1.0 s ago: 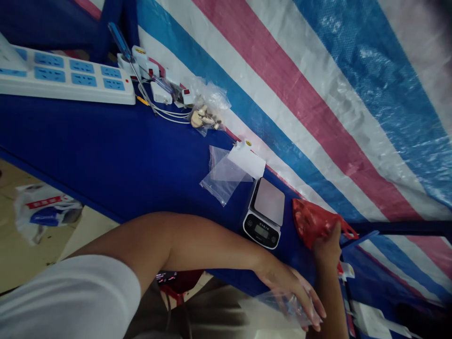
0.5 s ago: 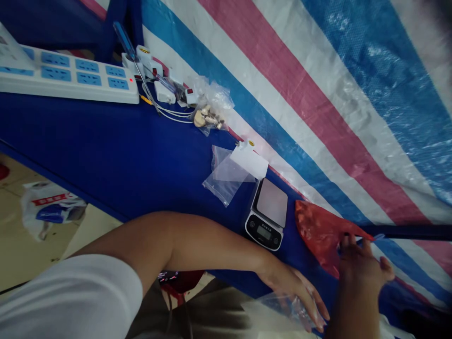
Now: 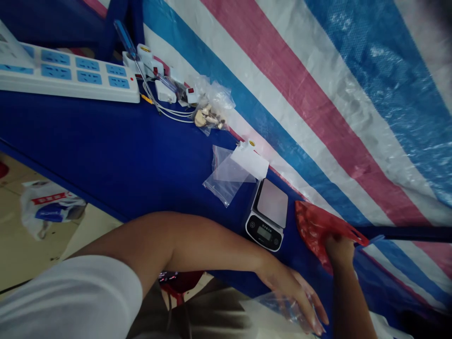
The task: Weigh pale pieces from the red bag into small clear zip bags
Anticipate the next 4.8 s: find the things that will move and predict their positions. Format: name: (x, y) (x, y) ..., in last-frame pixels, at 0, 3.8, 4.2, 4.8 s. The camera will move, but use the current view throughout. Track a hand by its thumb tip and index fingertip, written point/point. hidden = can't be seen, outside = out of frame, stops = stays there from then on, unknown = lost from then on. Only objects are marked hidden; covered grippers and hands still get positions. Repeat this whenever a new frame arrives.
small clear zip bag: (281, 312) (289, 307) (290, 306) (291, 303)
handful of pale dried pieces: hidden (331, 270) (324, 262) (325, 288)
left hand: (321, 333)/(326, 327) (309, 338)/(325, 312) unknown
right hand: (328, 231)/(327, 229) (317, 273)/(317, 276) (313, 266)/(311, 263) (324, 295)/(312, 277)

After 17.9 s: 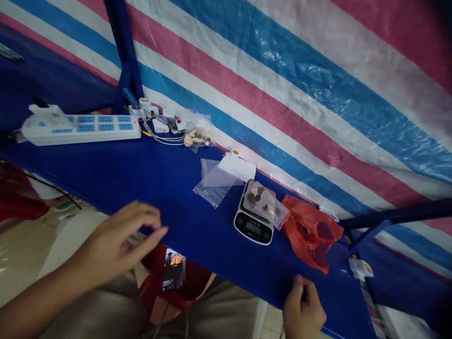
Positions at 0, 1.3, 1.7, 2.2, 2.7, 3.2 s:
left hand: (169, 214)/(168, 216) (212, 144)/(214, 148) (211, 151)/(213, 154) (219, 151)/(216, 136) (218, 155)/(203, 162) (216, 157)/(203, 164)

